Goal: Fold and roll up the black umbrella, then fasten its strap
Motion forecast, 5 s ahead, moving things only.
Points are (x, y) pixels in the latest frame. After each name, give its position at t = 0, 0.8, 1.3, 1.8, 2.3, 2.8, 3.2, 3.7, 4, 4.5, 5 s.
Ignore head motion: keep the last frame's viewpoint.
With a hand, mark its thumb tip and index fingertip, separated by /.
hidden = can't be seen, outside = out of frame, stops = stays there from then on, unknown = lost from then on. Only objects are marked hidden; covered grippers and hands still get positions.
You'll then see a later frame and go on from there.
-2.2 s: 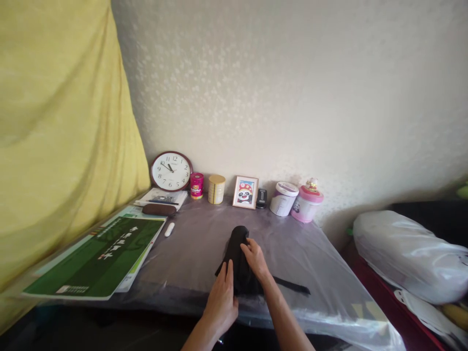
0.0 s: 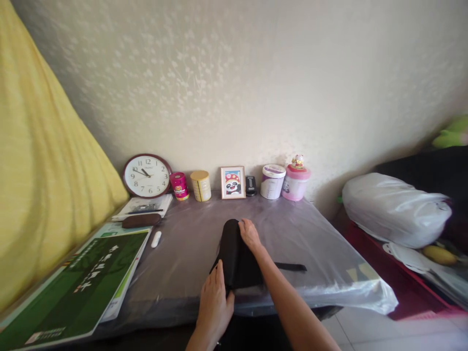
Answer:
black folding umbrella: (233, 253) (232, 252) (227, 252) (225, 254) (226, 253) (226, 255) (226, 252) (225, 253) (223, 253) (219, 254) (216, 260)
right hand: (240, 224)/(239, 220) (246, 242)/(246, 236) (229, 238)/(230, 230) (220, 249)/(215, 246) (221, 254)/(213, 249) (219, 229)/(214, 231) (246, 226)/(244, 224) (242, 238)/(243, 234) (229, 239)/(231, 236) (222, 240)/(224, 238) (213, 250)/(223, 242)

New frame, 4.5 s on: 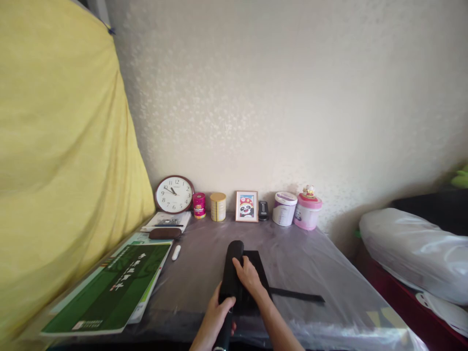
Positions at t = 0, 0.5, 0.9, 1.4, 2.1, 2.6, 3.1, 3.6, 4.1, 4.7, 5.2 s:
left hand: (237, 293)/(226, 281) (234, 306)/(225, 295) (226, 318)/(216, 285) (229, 317)/(222, 281) (229, 317)/(224, 280) (228, 319)/(221, 284) (226, 323)/(224, 285) (227, 326)/(222, 286) (228, 321)/(222, 282) stops
right hand: (236, 261)/(238, 259) (227, 270)/(236, 263) (227, 272)/(236, 264) (253, 265)/(258, 258) (245, 260)/(242, 260) (224, 267)/(223, 264) (223, 269)/(217, 269) (224, 255)/(221, 259) (259, 254)/(257, 253) (244, 268)/(245, 260) (228, 270)/(228, 261)

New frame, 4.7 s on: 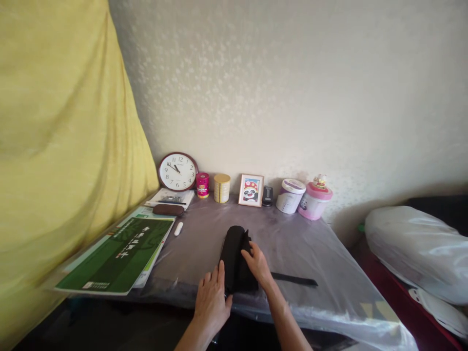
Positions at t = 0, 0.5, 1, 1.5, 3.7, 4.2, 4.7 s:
right hand: (244, 251)/(245, 243) (228, 251)/(229, 242) (226, 254)/(221, 253) (236, 246)/(244, 237) (241, 235)/(248, 229) (246, 236)/(252, 230) (245, 239)/(255, 231)

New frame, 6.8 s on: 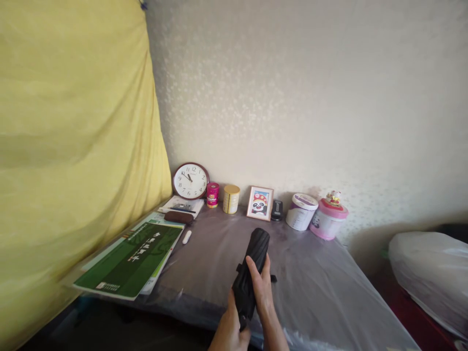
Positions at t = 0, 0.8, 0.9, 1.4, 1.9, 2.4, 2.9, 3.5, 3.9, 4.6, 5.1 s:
left hand: (251, 328)/(238, 284) (254, 329)/(244, 289) (256, 330)/(250, 294) (250, 334)/(238, 283) (244, 335)/(236, 285) (247, 335)/(247, 296) (245, 328)/(237, 288) (242, 303)/(225, 270) (229, 305)/(234, 271) (229, 304)/(238, 274) (229, 305)/(239, 280)
right hand: (251, 258)/(264, 249) (254, 258)/(261, 251) (256, 258)/(259, 252) (251, 259)/(260, 253) (247, 261)/(258, 253) (251, 259)/(254, 257) (251, 261)/(251, 259) (246, 265)/(249, 261) (246, 273)/(257, 262) (248, 282)/(245, 281) (246, 273)/(242, 274)

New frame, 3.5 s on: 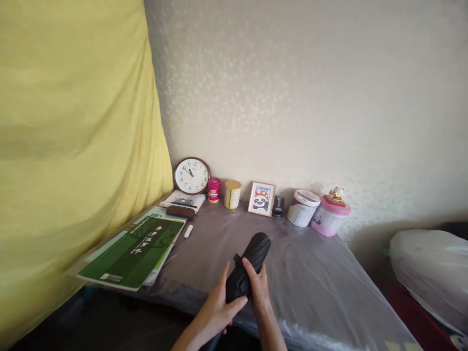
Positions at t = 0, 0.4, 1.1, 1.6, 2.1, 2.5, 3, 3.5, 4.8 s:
black folding umbrella: (246, 269) (245, 269) (243, 268) (242, 268) (242, 270) (239, 273) (239, 271) (240, 270) (235, 267)
left hand: (243, 297)/(226, 264) (231, 298)/(235, 266) (230, 297)/(239, 269) (230, 298)/(240, 274) (230, 302)/(234, 271) (220, 312)/(224, 274) (214, 313)/(231, 277) (212, 309)/(230, 277) (206, 284)/(209, 259)
right hand: (247, 259)/(250, 256) (247, 267)/(258, 257) (249, 276)/(246, 275) (248, 268)/(243, 269) (240, 265)/(235, 263) (249, 256)/(245, 254) (242, 269)/(232, 257) (243, 269)/(235, 267) (281, 280)/(277, 277)

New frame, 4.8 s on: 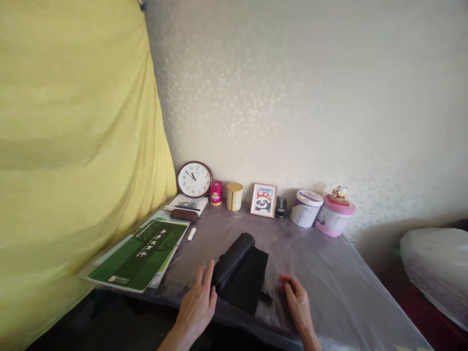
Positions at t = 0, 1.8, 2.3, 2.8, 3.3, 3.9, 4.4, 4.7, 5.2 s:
black folding umbrella: (238, 268) (261, 268) (269, 276) (261, 268) (271, 279) stops
left hand: (209, 286)/(212, 261) (238, 298)/(234, 280) (254, 309)/(243, 303) (247, 300)/(247, 274) (242, 306)/(245, 269) (239, 312)/(246, 273) (245, 314)/(250, 282) (253, 316)/(257, 277) (244, 319)/(258, 276)

